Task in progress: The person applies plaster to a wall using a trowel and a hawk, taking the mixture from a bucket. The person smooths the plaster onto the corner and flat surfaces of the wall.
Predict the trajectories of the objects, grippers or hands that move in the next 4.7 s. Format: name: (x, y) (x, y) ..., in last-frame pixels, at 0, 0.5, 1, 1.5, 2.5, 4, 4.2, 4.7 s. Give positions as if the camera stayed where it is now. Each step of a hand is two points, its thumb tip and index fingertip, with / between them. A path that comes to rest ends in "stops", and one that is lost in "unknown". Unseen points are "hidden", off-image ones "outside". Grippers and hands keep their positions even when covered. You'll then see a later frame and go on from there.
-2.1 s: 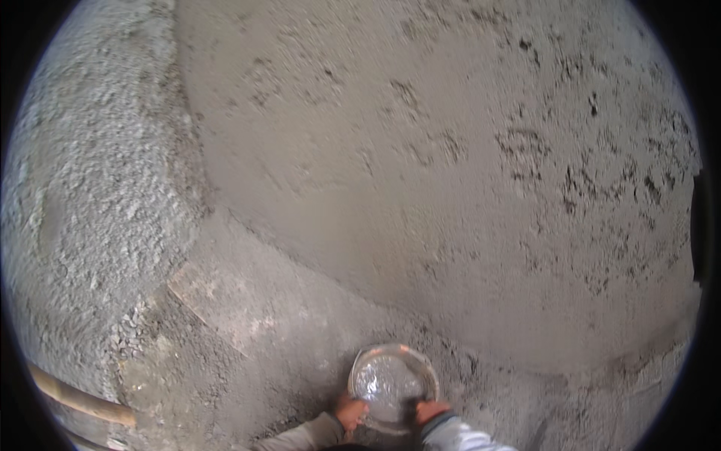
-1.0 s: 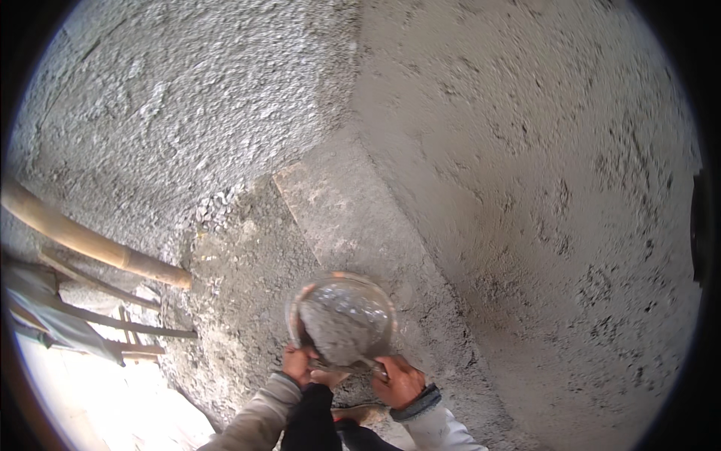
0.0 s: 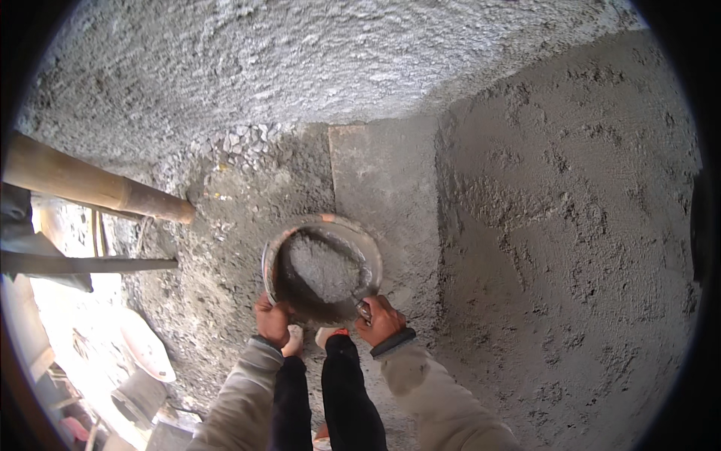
mortar-coated orange bucket: (322, 268) (296, 254) (326, 246) (293, 228) (296, 225) (357, 259) (338, 264) (317, 302)
pointed steel trowel: (329, 273) (477, 191) (328, 251) (469, 149) (432, 148) (358, 265) (355, 290) (402, 305)
left hand: (287, 302)/(287, 293) (269, 291)/(266, 285) (296, 284)/(294, 276) (270, 269)/(265, 263) (275, 263)/(272, 257) (309, 314)/(307, 290) (296, 325)/(292, 308) (263, 349)/(263, 319)
right hand: (363, 317)/(366, 299) (474, 232)/(471, 230) (362, 289)/(362, 271) (476, 183)/(474, 181) (453, 169)/(448, 167) (400, 314)/(398, 286) (442, 342)/(434, 311) (462, 347)/(455, 314)

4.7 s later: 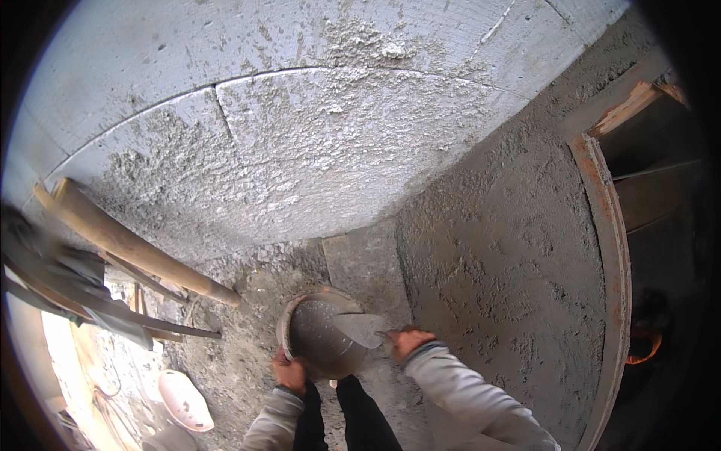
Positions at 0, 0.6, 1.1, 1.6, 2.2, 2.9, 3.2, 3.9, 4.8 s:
mortar-coated orange bucket: (323, 331) (314, 321) (347, 357) (343, 369) (360, 376) (371, 386) (353, 377) (360, 397) (361, 414)
pointed steel trowel: (363, 329) (484, 189) (350, 358) (501, 254) (367, 383) (374, 385) (375, 391) (363, 387) (366, 408)
left hand: (299, 357)/(299, 342) (286, 351)/(286, 337) (316, 384)/(316, 371) (321, 397)/(320, 389) (335, 403)/(335, 398) (344, 410)/(344, 401) (327, 405)/(321, 394) (332, 420)/(331, 413) (329, 434)/(329, 421)
right hand: (397, 346)/(392, 332) (501, 240)/(501, 232) (375, 379)/(374, 361) (513, 297)/(519, 284) (408, 406)/(406, 389) (397, 398)/(394, 384) (426, 409)/(426, 386) (390, 411)/(388, 398) (386, 430)/(386, 416)

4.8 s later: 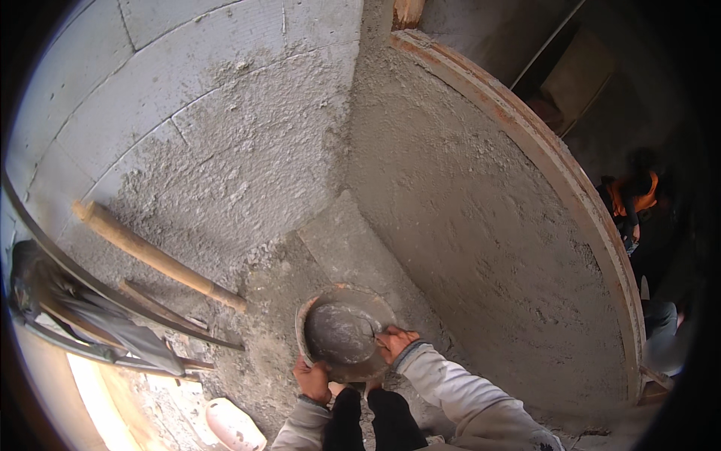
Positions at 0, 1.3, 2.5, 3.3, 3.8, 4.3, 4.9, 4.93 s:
mortar-coated orange bucket: (346, 331) (338, 338) (313, 332) (305, 327) (324, 322) (309, 344) (343, 324) (341, 324)
pointed steel trowel: (353, 328) (389, 318) (347, 262) (361, 200) (332, 337) (391, 248) (348, 328) (349, 326)
left hand: (324, 361)/(319, 346) (327, 371)/(323, 362) (308, 360)/(297, 345) (298, 353)/(292, 341) (309, 350)/(302, 335) (295, 368)/(290, 354) (327, 348)/(320, 332) (328, 348)/(321, 333)
right hand: (382, 347)/(378, 334) (405, 315)/(398, 309) (386, 273)/(381, 262) (380, 220)/(382, 214) (369, 347)/(365, 337) (415, 280)/(418, 269) (379, 342)/(376, 333) (379, 341)/(376, 333)

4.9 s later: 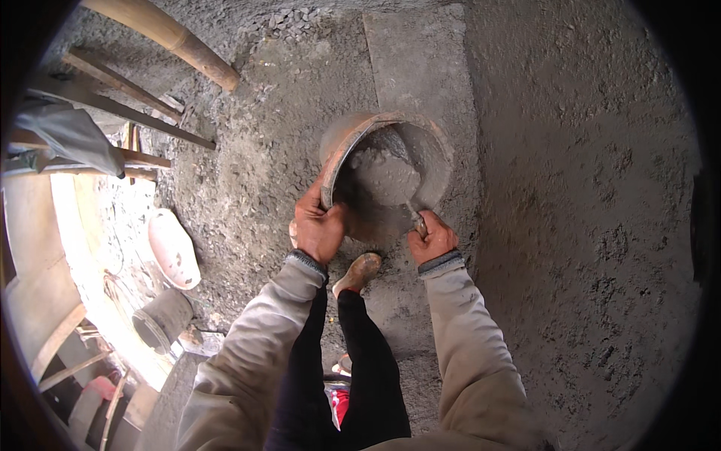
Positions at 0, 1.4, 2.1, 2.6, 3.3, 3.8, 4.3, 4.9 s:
mortar-coated orange bucket: (385, 175) (349, 162) (372, 186) (364, 199) (378, 244) (476, 282) (355, 254) (433, 265)
pointed steel trowel: (389, 180) (353, 179) (404, 178) (362, 217) (432, 247) (440, 284) (630, 207) (408, 317)
left hand: (337, 206)/(340, 171) (311, 184)/(310, 167) (340, 213)/(345, 181) (324, 223)/(325, 207) (340, 279)/(334, 235) (399, 322)/(424, 275) (301, 290)/(300, 257) (334, 325)/(335, 282)
right hand: (421, 234)/(423, 217) (403, 220)/(404, 201) (417, 227)/(417, 208) (402, 263)/(404, 247) (457, 299)/(455, 279) (451, 328)/(458, 303) (602, 268)/(605, 257) (461, 373)/(472, 345)

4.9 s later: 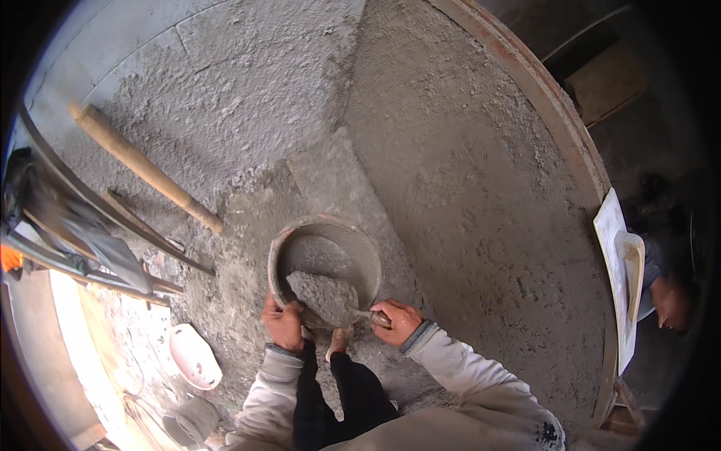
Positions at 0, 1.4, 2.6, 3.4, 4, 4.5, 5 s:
mortar-coated orange bucket: (326, 269) (376, 279) (346, 291) (372, 305) (376, 307) (296, 305) (296, 314)
pointed steel trowel: (329, 299) (371, 295) (346, 310) (390, 299) (368, 311) (297, 309) (401, 284)
left hand: (296, 307)/(290, 285) (329, 311)/(325, 282) (300, 326)/(295, 312) (325, 325)/(325, 287) (316, 332)/(326, 292) (273, 325)/(269, 310) (281, 329)/(276, 327)
right hand: (377, 325)/(374, 308) (411, 337)/(410, 315) (399, 348)/(402, 330) (393, 342)/(398, 331) (375, 345)/(379, 331) (327, 339)/(331, 328) (420, 315)/(422, 303)

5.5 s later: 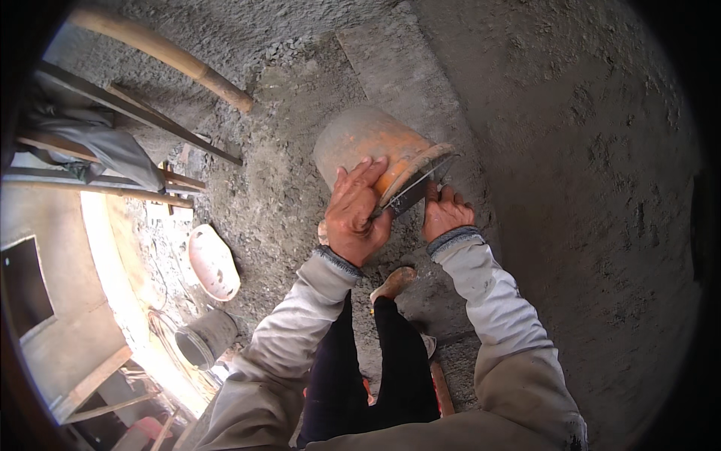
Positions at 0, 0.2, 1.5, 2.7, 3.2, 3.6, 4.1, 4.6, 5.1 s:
mortar-coated orange bucket: (381, 161) (390, 158) (364, 203) (317, 224) (339, 180) hidden hidden hidden hidden
pointed steel trowel: (429, 183) (423, 215) (398, 188) (480, 180) (385, 190) outside hidden hidden hidden
left hand: (376, 208)/(373, 201) (375, 213)/(367, 215) (340, 217)/(334, 200) (272, 242)/(269, 233) (278, 190)/(269, 186) unknown
right hand: (435, 212)/(434, 190) (418, 223)/(415, 202) (416, 239)/(412, 215) (499, 197)/(497, 193) (393, 272)/(400, 255) (391, 21)/outside outside unknown

